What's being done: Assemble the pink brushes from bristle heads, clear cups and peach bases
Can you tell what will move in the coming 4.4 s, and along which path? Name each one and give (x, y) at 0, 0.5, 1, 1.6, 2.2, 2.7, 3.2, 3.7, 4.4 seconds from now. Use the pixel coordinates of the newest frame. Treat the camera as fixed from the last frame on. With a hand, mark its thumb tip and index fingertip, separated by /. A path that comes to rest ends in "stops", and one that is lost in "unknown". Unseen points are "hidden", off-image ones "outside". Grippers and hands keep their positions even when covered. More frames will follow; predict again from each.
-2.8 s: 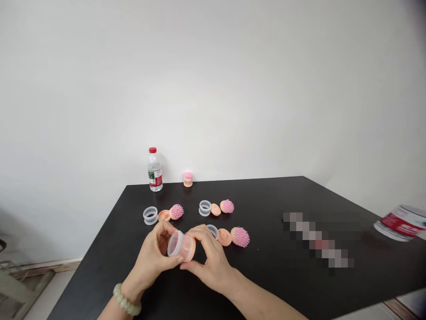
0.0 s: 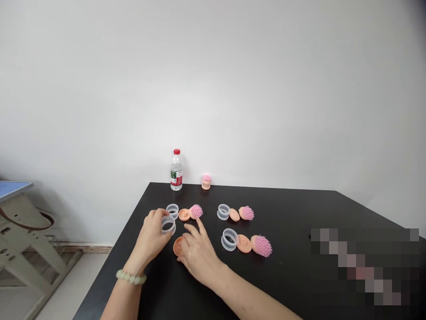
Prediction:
clear cup: (168, 226) (182, 229) (167, 226) (169, 241) (173, 244) hidden hidden hidden hidden
left hand: (167, 230)/(169, 218) (187, 230)/(182, 221) (170, 230)/(171, 217) (163, 248)/(175, 233) (177, 264)/(185, 235) (177, 253)/(185, 238) (177, 253)/(183, 237) (178, 255)/(180, 234) (176, 256)/(179, 235)
right hand: (176, 259)/(181, 248) (190, 244)/(194, 223) (199, 237)/(197, 223) (199, 258)/(192, 238) (197, 253)/(200, 241) (196, 253)/(192, 233) (194, 259)/(191, 229) (193, 259)/(193, 227) (192, 261)/(192, 228)

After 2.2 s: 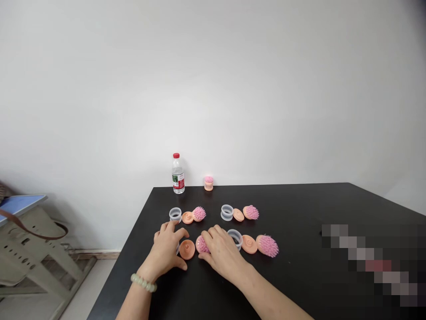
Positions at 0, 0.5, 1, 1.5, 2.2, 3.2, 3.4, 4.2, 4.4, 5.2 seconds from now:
clear cup: (177, 248) hidden hidden hidden hidden hidden (169, 244) stops
pink bristle head: (208, 180) (208, 180) (208, 180) (208, 180) (208, 180) (208, 180) (208, 180) (207, 178) (217, 180) (228, 255)
clear cup: (208, 186) (208, 186) (208, 186) (208, 186) (208, 186) (208, 186) (208, 186) (206, 184) (209, 186) (214, 263)
peach base: (208, 188) (208, 188) (208, 188) (208, 188) (208, 188) (208, 188) (208, 188) (206, 187) (207, 190) (211, 268)
left hand: (182, 268)/(188, 239) (182, 257)/(189, 242) (182, 257)/(187, 241) (183, 259)/(184, 238) (181, 260)/(183, 239) (192, 229)/(190, 224) (216, 254)/(215, 254) unknown
right hand: (201, 256)/(204, 244) (201, 257)/(196, 237) (199, 262)/(195, 232) (198, 262)/(197, 230) (197, 265)/(195, 231) (220, 199)/(220, 189) (208, 189)/(211, 181) (204, 180)/(207, 173) (210, 188)/(213, 175) (218, 277)/(221, 249)

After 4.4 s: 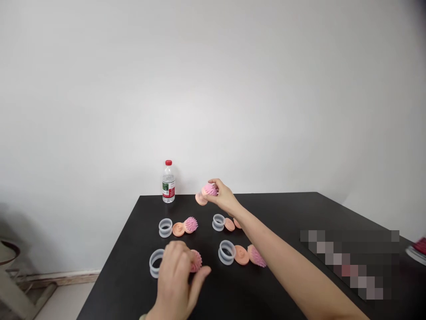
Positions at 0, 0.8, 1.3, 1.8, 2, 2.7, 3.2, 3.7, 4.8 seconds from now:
pink bristle head: (210, 189) (230, 270) (228, 267) (227, 265) (228, 267) (227, 267) (219, 270) (206, 258) (292, 237)
clear cup: (203, 196) (212, 281) (210, 278) (211, 278) (212, 278) (209, 275) (197, 270) (181, 263) (206, 303)
peach base: (200, 199) (210, 287) (207, 283) (208, 284) (207, 284) (205, 280) (190, 271) (175, 263) (205, 306)
left hand: (203, 263)/(199, 269) (220, 278)/(213, 269) (222, 280)/(210, 267) (223, 279)/(211, 266) (223, 280)/(211, 268) (220, 282)/(211, 269) (213, 287)/(207, 263) (195, 262)/(197, 246) outside/(215, 297)
right hand: (204, 197)/(207, 184) (219, 297)/(219, 264) (223, 303)/(214, 249) (218, 294)/(215, 242) (219, 300)/(215, 244) (217, 290)/(214, 257) (211, 287)/(204, 259) (197, 272)/(182, 245) (282, 241)/(281, 225)

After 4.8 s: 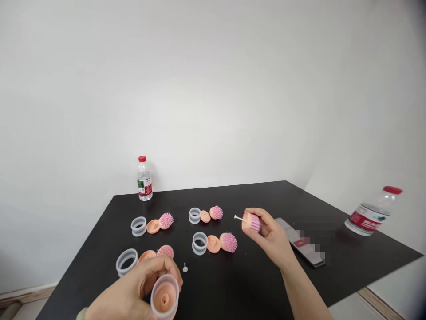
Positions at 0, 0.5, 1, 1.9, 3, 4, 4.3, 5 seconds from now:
pink bristle head: (251, 222) (264, 235) stops
clear cup: (165, 297) (171, 292) (147, 262) (165, 249) (173, 253) (173, 251) (174, 252) (184, 262)
peach base: (164, 300) (169, 294) (153, 272) (174, 259) (179, 265) (179, 262) (180, 264) (192, 269)
left hand: outside/(176, 289) outside/(178, 284) (140, 278)/(154, 245) (164, 250)/(174, 242) (171, 255)/(174, 257) (173, 252)/(182, 246) (172, 254)/(180, 247) (193, 272)/(189, 253)
right hand: (245, 227)/(245, 213) (261, 239)/(258, 224) (205, 275)/(197, 271) (191, 269)/(186, 283) (182, 263)/(182, 275) (185, 263)/(187, 264) (184, 260)/(186, 262) (188, 288)/(188, 259)

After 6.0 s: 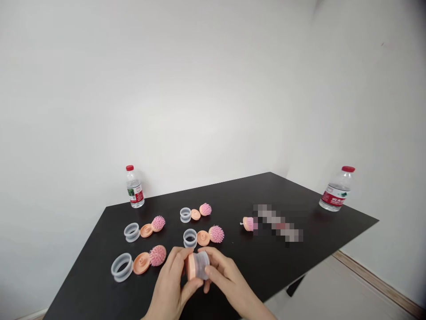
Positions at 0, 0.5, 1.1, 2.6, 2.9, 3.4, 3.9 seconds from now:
clear cup: (202, 266) (205, 268) (231, 257) (258, 220) stops
peach base: (191, 268) (194, 268) (202, 267) (239, 231) stops
left hand: (200, 275)/(197, 254) (201, 265)/(200, 263) (208, 263)/(207, 273) (251, 273)/(253, 263) (225, 300)/(224, 287) (190, 284)/(195, 278) (195, 281)/(200, 278)
right hand: (203, 265)/(194, 254) (202, 287)/(199, 251) (236, 264)/(228, 244) (263, 235)/(252, 220) (246, 238)/(234, 228) (253, 225)/(241, 219) (225, 226)/(216, 214)

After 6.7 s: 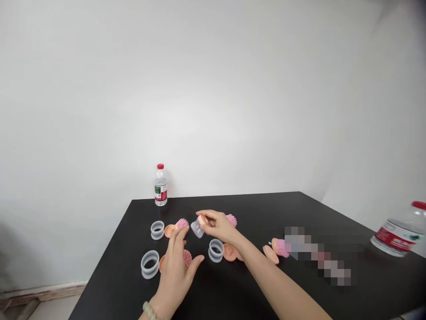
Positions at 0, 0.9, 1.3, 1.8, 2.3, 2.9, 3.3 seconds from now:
clear cup: (197, 228) (198, 248) (195, 254) (202, 255) (198, 248) stops
peach base: (202, 220) (208, 246) (205, 250) (210, 252) (207, 246) stops
left hand: (197, 252)/(192, 230) (204, 254)/(200, 241) (199, 244)/(201, 250) (213, 269)/(203, 245) (206, 257)/(200, 238) stops
right hand: (203, 226)/(195, 216) (208, 262)/(201, 235) (203, 264)/(199, 242) (207, 249)/(203, 245) (204, 252)/(199, 233) (203, 250)/(199, 234) (203, 249)/(199, 239)

